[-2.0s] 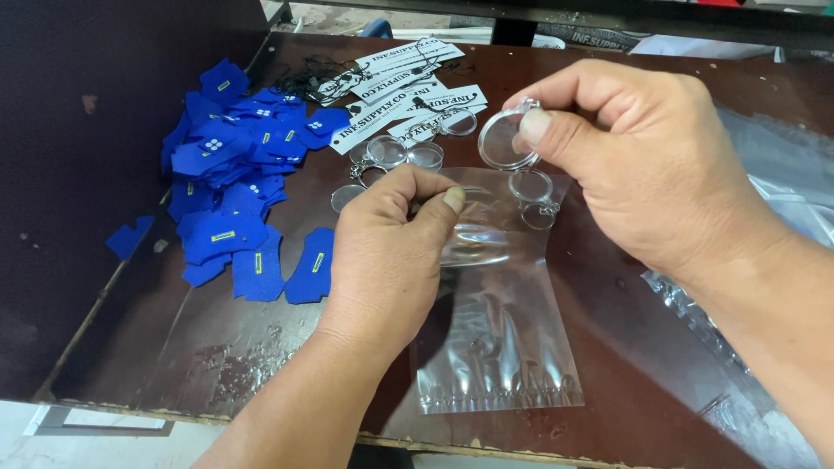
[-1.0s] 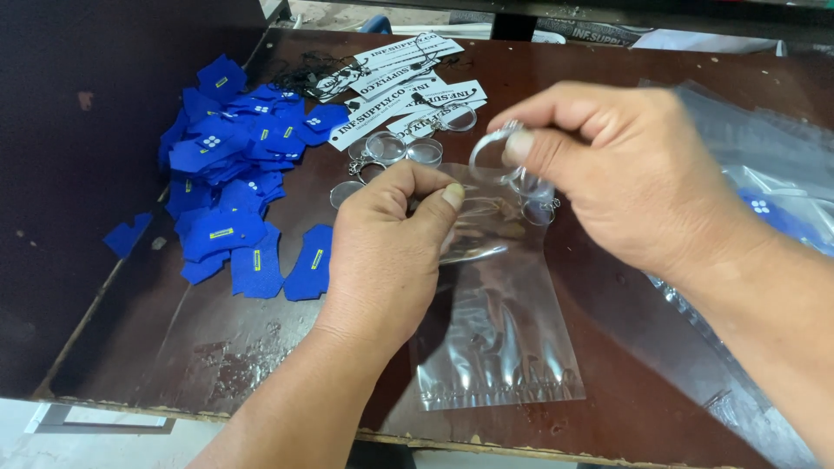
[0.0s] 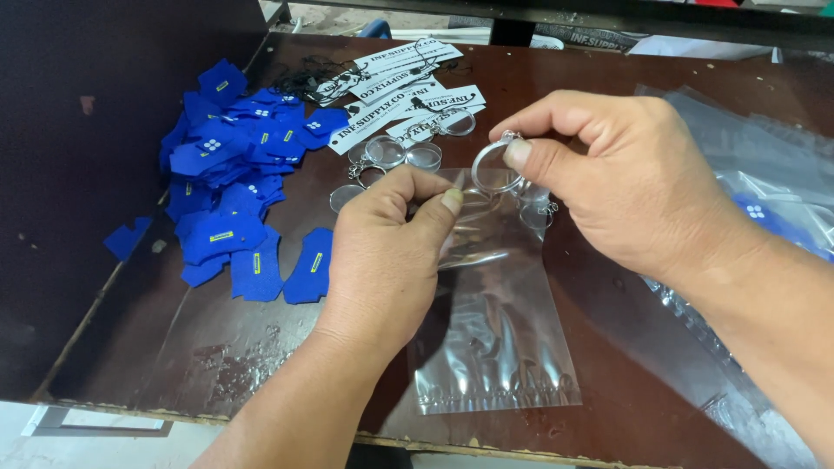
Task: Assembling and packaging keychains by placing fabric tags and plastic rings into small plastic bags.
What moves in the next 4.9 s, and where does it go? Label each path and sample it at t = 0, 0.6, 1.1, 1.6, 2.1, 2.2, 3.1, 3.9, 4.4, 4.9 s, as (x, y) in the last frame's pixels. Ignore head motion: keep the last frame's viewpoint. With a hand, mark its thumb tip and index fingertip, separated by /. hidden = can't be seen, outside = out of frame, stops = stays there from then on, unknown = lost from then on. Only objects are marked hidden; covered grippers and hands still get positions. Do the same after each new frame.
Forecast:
clear round acrylic keychain with metal ring: (499, 168) (494, 220) (532, 271) (532, 271) (532, 271) (522, 268) (602, 232) (577, 224) (580, 224) (586, 182)
right hand: (511, 147)/(493, 145) (505, 186)/(485, 176) (526, 226)/(508, 213) (542, 260)/(523, 227) (538, 281)/(533, 252) (537, 277)/(536, 249) (581, 248)/(581, 242) (583, 235)/(574, 232) (584, 229)/(575, 212) (600, 193)/(584, 171)

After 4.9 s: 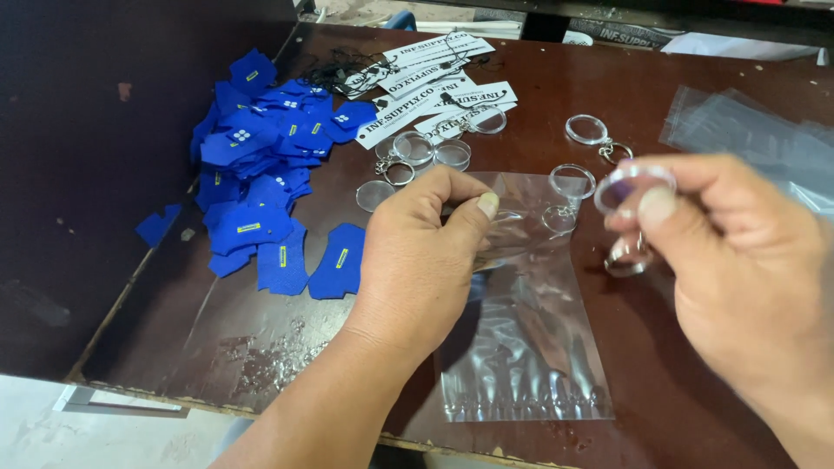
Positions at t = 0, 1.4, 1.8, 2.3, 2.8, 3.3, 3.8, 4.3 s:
clear plastic bag: (519, 298) (519, 302) (520, 302) (516, 282) (521, 282) (529, 288) (521, 297) (520, 290)
clear round acrylic keychain with metal ring: (633, 190) (550, 150) (540, 166) (607, 143) (556, 212) (574, 211) (574, 218) (608, 187)
left hand: (485, 203)/(491, 220) (489, 208)/(497, 222) (489, 203)/(497, 217) (470, 185)/(473, 203) (469, 183)/(475, 192) (482, 193)/(488, 201) (481, 200)/(486, 215) (476, 195)/(481, 207)
right hand: (642, 201)/(626, 177) (556, 148)/(541, 128) (545, 160)/(524, 149) (624, 116)/(600, 135) (567, 197)/(544, 198) (585, 196)/(563, 197) (581, 205)/(562, 197) (626, 175)/(609, 160)

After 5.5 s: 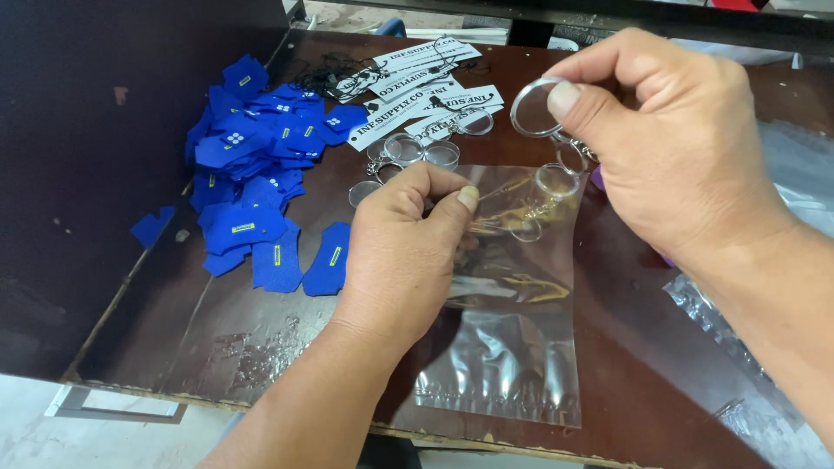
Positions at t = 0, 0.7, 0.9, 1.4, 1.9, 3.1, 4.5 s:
clear plastic bag: (503, 293) (504, 298) (504, 294) (504, 298) (503, 296) (504, 296) (521, 290)
clear round acrylic keychain with metal ring: (540, 107) (513, 183) (528, 143) (520, 169) (524, 152) (530, 166) (578, 197)
right hand: (555, 91)/(547, 85) (514, 167)/(502, 167) (542, 128)/(533, 126) (526, 155)/(514, 152) (533, 131)/(524, 130) (538, 152)/(526, 147) (597, 190)/(592, 189)

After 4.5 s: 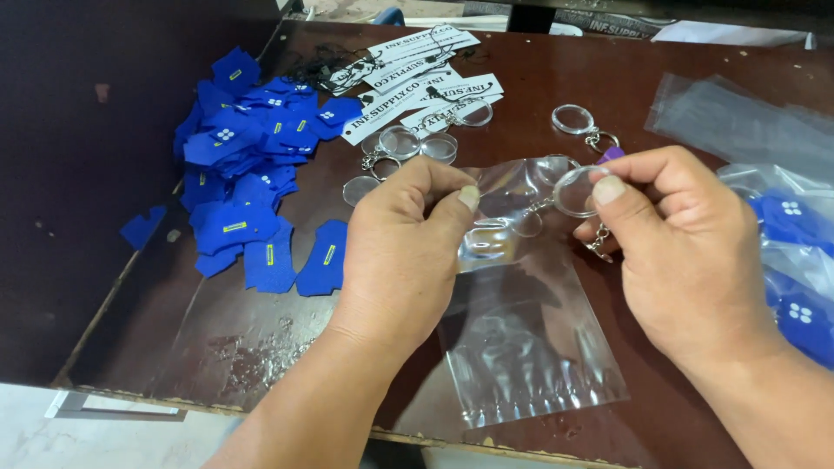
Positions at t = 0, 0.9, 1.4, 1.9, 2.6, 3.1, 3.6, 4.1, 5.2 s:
clear plastic bag: (521, 289) (519, 303) (520, 308) (517, 306) (519, 224) (505, 246) (518, 280) (532, 254) (509, 278)
clear round acrylic keychain with metal ring: (581, 191) (601, 168) (568, 185) (538, 187) (541, 290) (562, 287) (571, 127) (562, 151) (541, 128)
left hand: (467, 197)/(475, 208) (475, 209)/(484, 219) (487, 215)/(493, 227) (484, 207)/(490, 217) (494, 137)/(498, 144) (466, 183)/(472, 192) (476, 184)/(482, 192) (492, 167)/(488, 171) (481, 179)/(485, 198)
right hand: (601, 183)/(596, 182) (616, 169)/(617, 179) (585, 181)/(582, 184) (554, 177)/(553, 177) (576, 288)/(568, 243) (553, 306)/(561, 275) (569, 119)/(582, 107) (559, 141)/(576, 136) (531, 123)/(539, 109)

